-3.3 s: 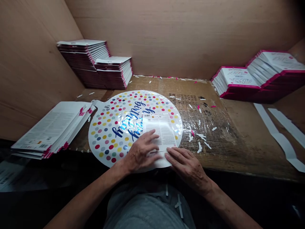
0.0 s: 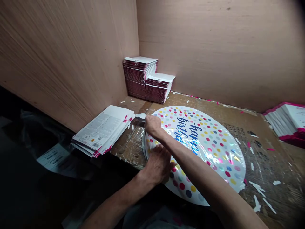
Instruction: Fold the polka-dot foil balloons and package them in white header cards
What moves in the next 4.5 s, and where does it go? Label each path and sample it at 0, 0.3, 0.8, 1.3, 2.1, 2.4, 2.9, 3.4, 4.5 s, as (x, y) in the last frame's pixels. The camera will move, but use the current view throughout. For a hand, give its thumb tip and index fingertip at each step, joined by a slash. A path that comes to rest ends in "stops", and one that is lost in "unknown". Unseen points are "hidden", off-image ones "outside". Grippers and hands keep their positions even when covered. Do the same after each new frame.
polka-dot foil balloon: (193, 146) (192, 148) (188, 152) (192, 154) (190, 148) (191, 155) (203, 152) (225, 147) (209, 129)
left hand: (176, 163)/(175, 155) (148, 127)/(152, 126) (151, 138)/(146, 122) (167, 115)/(174, 112) outside (194, 131)/(187, 118) (180, 170)/(170, 173) unknown
right hand: (141, 124)/(144, 123) (147, 125)/(150, 130) (183, 131)/(186, 134) (183, 130)/(185, 135) (199, 140)/(199, 147) (208, 143)/(209, 152) (192, 148)/(192, 138) (212, 185)/(237, 164) (217, 126)/(219, 132)

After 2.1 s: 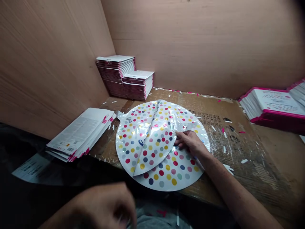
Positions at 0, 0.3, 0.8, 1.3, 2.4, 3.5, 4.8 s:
polka-dot foil balloon: (164, 141) (166, 148) (175, 143) (180, 136) (179, 122) (178, 120) (192, 122)
left hand: outside (171, 125)/(165, 114) (155, 164)/(147, 168) unknown
right hand: (175, 133)/(176, 139) (183, 134)/(184, 143) (171, 142)/(171, 132) (180, 173)/(195, 151) (190, 118)/(193, 123) (200, 128)/(199, 130) (189, 146)/(189, 136)

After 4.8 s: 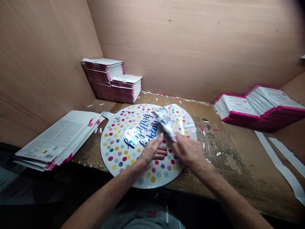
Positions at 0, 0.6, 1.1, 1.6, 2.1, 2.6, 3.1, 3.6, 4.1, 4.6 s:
polka-dot foil balloon: (175, 123) (146, 147) (141, 131) (144, 131) (139, 131) (138, 129) (143, 148) (157, 159) (157, 156) (175, 167)
white header card sleeve: (57, 135) (57, 135) (57, 135) (57, 135) (57, 135) (57, 135) (57, 135) (57, 135) (66, 134) (134, 152)
right hand: (175, 144)/(174, 135) (158, 156)/(148, 148) (148, 128)/(153, 134) (140, 146)/(135, 143) (148, 127)/(149, 131) (141, 121)/(146, 118) (140, 137)/(142, 132) (150, 143)/(157, 148) (152, 141)/(157, 146) (169, 151)/(175, 157)

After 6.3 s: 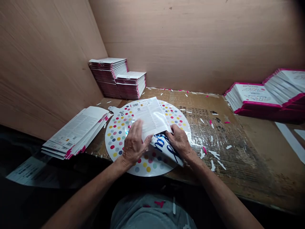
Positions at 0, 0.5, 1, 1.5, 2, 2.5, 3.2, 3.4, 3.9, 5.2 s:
polka-dot foil balloon: (167, 146) (170, 148) (164, 143) (156, 148) hidden hidden hidden hidden hidden hidden
white header card sleeve: (150, 119) (158, 120) (152, 121) (151, 120) (156, 129) (158, 130) (170, 151) (171, 151) (171, 149) (171, 145)
left hand: (150, 135)/(148, 127) (161, 142)/(156, 130) (150, 133)/(146, 130) (135, 127)/(158, 124) (148, 126)/(166, 128) (148, 127)/(161, 130) (173, 147)/(174, 138) (173, 148)/(173, 137) (174, 147)/(175, 136) (166, 168)/(165, 170)
right hand: (166, 131)/(167, 132) (173, 133)/(175, 133) (166, 155)/(170, 134) (159, 159)/(149, 147) unknown

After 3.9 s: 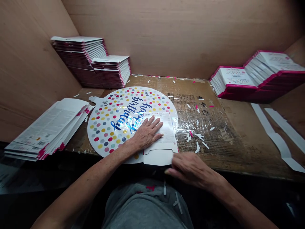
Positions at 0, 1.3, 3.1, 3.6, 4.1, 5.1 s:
white header card sleeve: (160, 137) (159, 133) (149, 116) (131, 94) (79, 42) (79, 42)
polka-dot foil balloon: (132, 123) (132, 123) (132, 123) (132, 123) (132, 123) (147, 120)
left hand: (162, 135)/(163, 124) (154, 156)/(154, 157) (143, 129)/(142, 127) (106, 95)/(110, 104) (105, 96)/(101, 95) (107, 136)/(111, 132)
right hand: (166, 166)/(174, 166) (165, 155)/(165, 158) (144, 137)/(148, 136) (128, 132)/(132, 136) (135, 134)/(132, 133) (107, 118)/(107, 117)

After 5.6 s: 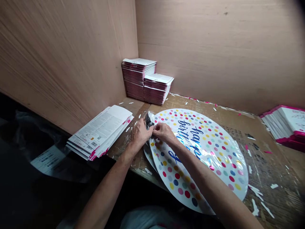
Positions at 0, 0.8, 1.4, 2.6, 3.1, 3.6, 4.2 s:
polka-dot foil balloon: (198, 153) (202, 155) (201, 155) (201, 157) (207, 163) (194, 153) (195, 154)
left hand: (151, 127)/(148, 123) (153, 124)/(153, 128) (157, 125)/(155, 125) (162, 125)/(160, 135) (156, 131)/(151, 125) (163, 144)/(158, 142) (177, 174)/(168, 160)
right hand: (154, 132)/(153, 133) (161, 129)/(159, 133) (158, 129)/(161, 132) (167, 118)/(168, 125) (169, 118)/(171, 122) (194, 124)/(196, 128) (212, 150)/(211, 147)

